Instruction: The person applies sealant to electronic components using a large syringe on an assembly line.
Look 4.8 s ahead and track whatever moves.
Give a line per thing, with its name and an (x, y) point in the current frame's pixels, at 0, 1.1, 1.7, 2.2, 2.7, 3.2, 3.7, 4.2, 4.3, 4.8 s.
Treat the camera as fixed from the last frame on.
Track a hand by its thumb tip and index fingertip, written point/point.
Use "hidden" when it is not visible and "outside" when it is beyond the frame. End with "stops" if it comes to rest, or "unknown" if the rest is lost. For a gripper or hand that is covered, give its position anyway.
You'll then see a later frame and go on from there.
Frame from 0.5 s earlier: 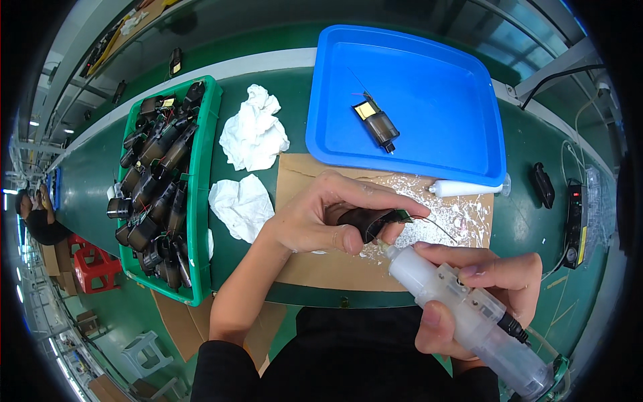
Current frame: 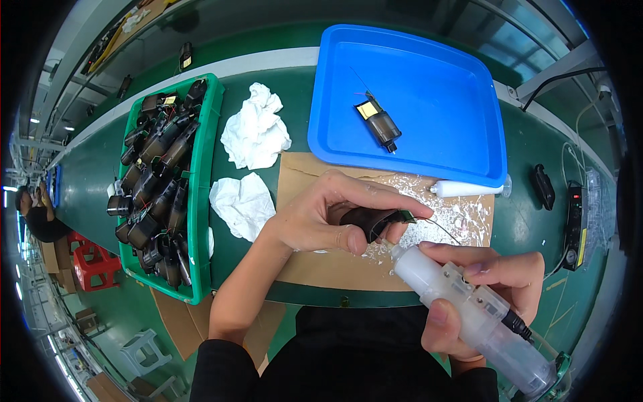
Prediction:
large sealant syringe: (472, 318) (471, 268) (504, 292) (534, 314) (505, 311) (501, 309) stops
black wired electronic component: (379, 125) (379, 125) (395, 88) (406, 182) (410, 216) (404, 219) stops
left hand: (357, 261)/(416, 209) (142, 198)/(125, 166) (393, 117)/(418, 76) (373, 152)/(434, 137) (393, 249)/(442, 206) (393, 265)/(442, 215) (394, 265)/(443, 216) (396, 265)/(442, 219) (396, 264)/(442, 218) (398, 257)/(441, 211)
right hand: (417, 313)/(484, 268) (442, 249)/(459, 233) (479, 267)/(501, 245) (508, 313)/(553, 269) (481, 305)/(519, 260) (468, 304)/(511, 261) stops

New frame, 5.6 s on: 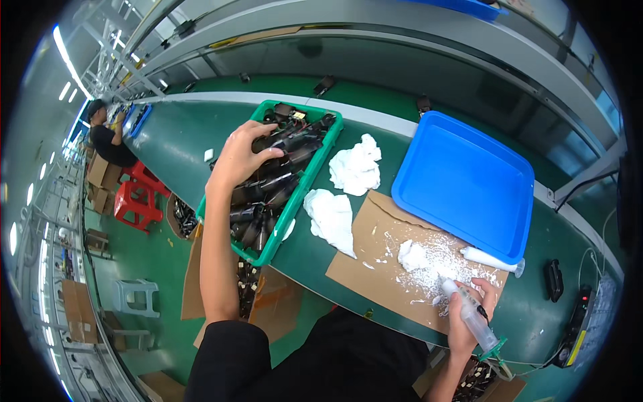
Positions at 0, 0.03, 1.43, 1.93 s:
left hand: (285, 147)/(282, 124) (286, 143)/(283, 120) (427, 98)/(422, 89) (428, 108)/(435, 84)

